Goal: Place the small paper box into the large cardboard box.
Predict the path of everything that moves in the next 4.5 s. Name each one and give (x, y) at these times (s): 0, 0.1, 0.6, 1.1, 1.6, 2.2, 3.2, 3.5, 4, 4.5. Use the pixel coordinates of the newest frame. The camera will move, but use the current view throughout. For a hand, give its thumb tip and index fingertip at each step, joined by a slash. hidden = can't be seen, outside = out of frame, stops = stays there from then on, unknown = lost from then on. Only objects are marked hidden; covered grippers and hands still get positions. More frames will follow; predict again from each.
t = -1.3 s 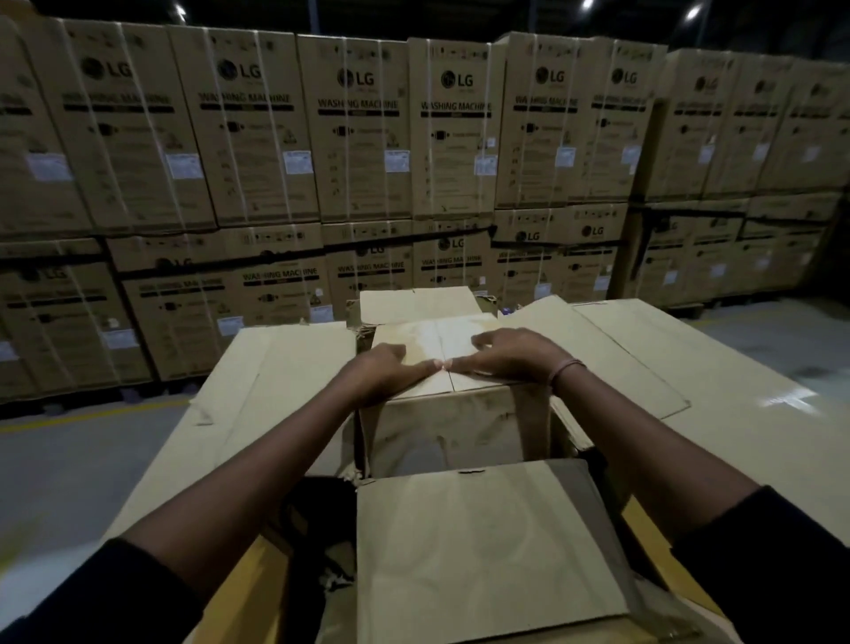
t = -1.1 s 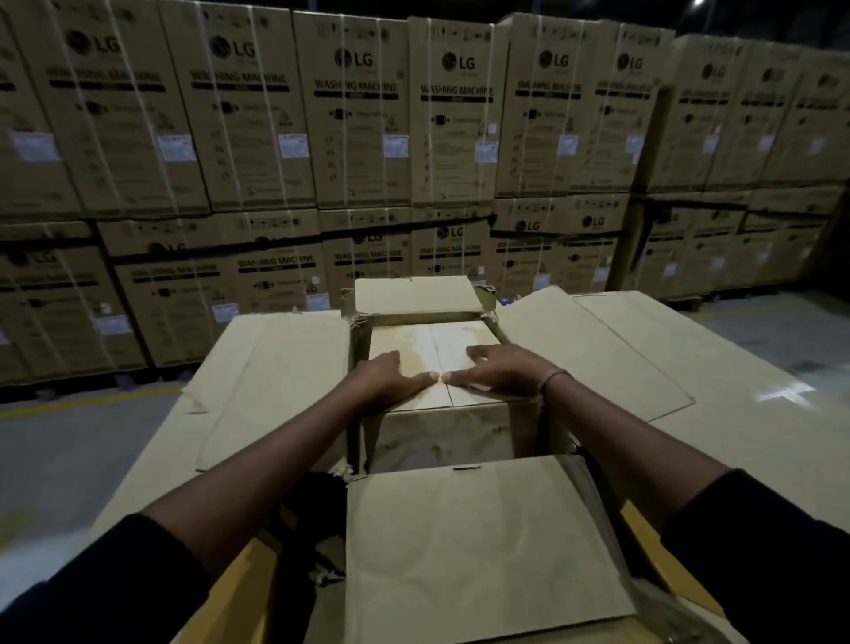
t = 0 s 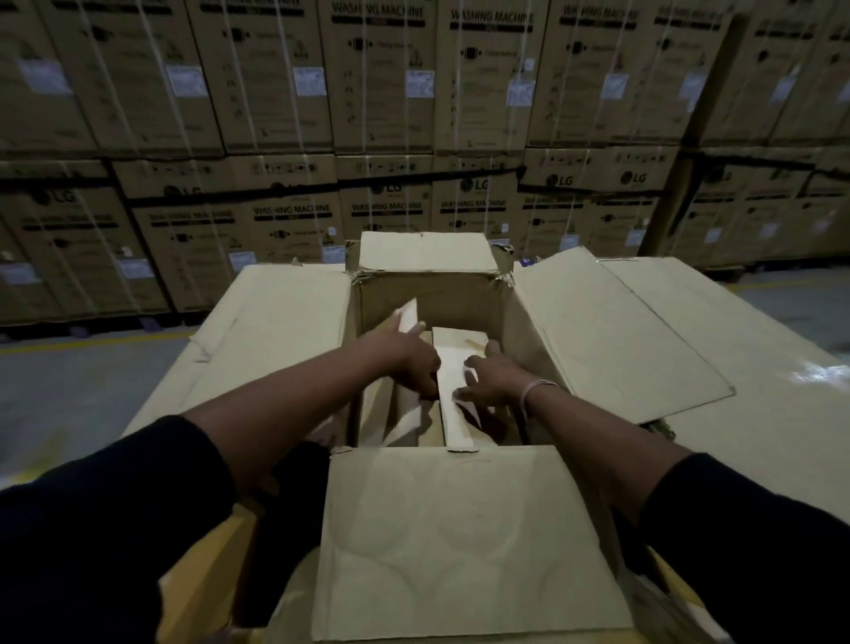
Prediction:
small brown paper box: (438, 396) (433, 395) (425, 389) (437, 393) (437, 383) (437, 368) (439, 365) (434, 364) (432, 366) (424, 362)
left hand: (431, 387)/(433, 368) (391, 371)/(408, 346) (354, 377)/(376, 360) (397, 371)/(367, 383) (393, 327)/(413, 282) (379, 300)/(398, 277) (398, 310)/(400, 281) (379, 306)/(385, 280) (395, 305)/(388, 275) (398, 332)/(388, 287)
right hand: (456, 392)/(469, 366) (445, 392)/(447, 357) (449, 370)/(468, 360) (492, 379)/(479, 367) (469, 387)/(471, 386) (479, 408)/(513, 420) (483, 388)/(512, 409) (479, 399)/(516, 415) (472, 388)/(474, 383) (457, 372)/(466, 358)

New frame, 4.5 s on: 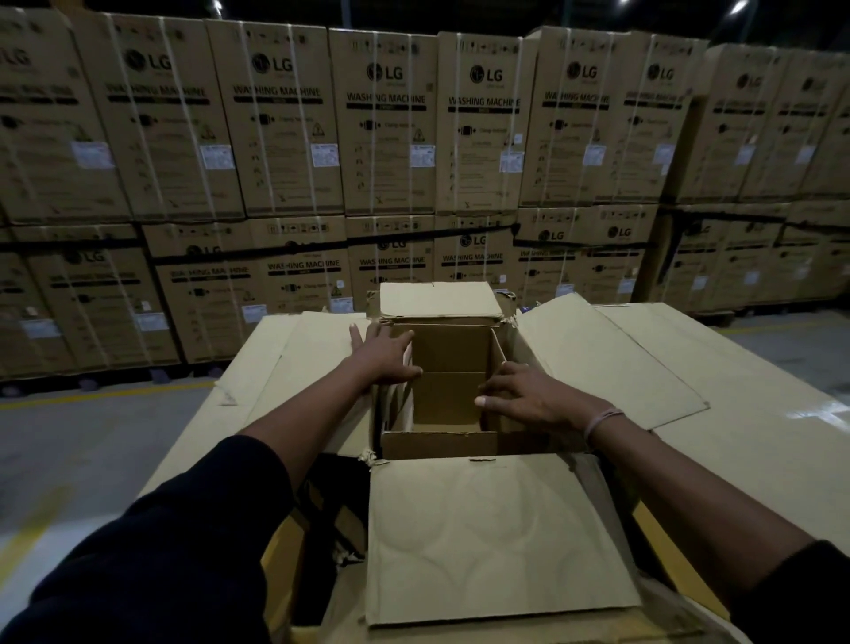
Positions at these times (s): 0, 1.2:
right hand: (477, 399)/(482, 388) (474, 397)/(483, 368)

